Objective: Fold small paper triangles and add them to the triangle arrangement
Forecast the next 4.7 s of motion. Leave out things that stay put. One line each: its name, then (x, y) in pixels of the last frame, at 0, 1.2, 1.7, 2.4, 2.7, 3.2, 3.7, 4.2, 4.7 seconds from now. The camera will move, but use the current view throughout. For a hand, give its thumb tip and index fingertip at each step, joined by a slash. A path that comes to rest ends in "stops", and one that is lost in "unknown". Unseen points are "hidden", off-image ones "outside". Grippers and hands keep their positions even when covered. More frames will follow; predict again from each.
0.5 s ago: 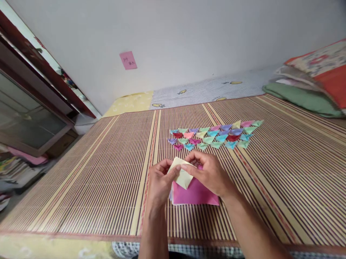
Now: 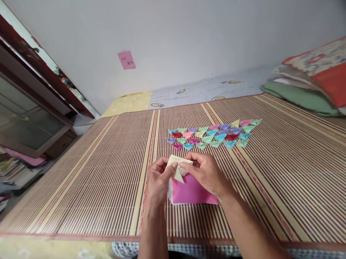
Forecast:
left hand: (178, 163)/(176, 165) (180, 166)/(176, 168) (182, 169)/(179, 173) (183, 165)/(177, 168) (177, 161)/(177, 164) (166, 156)/(175, 160) (187, 169)/(181, 173) (186, 170)/(182, 172) (179, 165)/(178, 165)
right hand: (180, 163)/(184, 170) (177, 167)/(185, 174) (179, 173)/(181, 177) (180, 160)/(183, 167) (183, 156)/(186, 162) (188, 153)/(189, 159) (179, 163)/(181, 166) (183, 156)/(186, 168) (178, 164)/(183, 171)

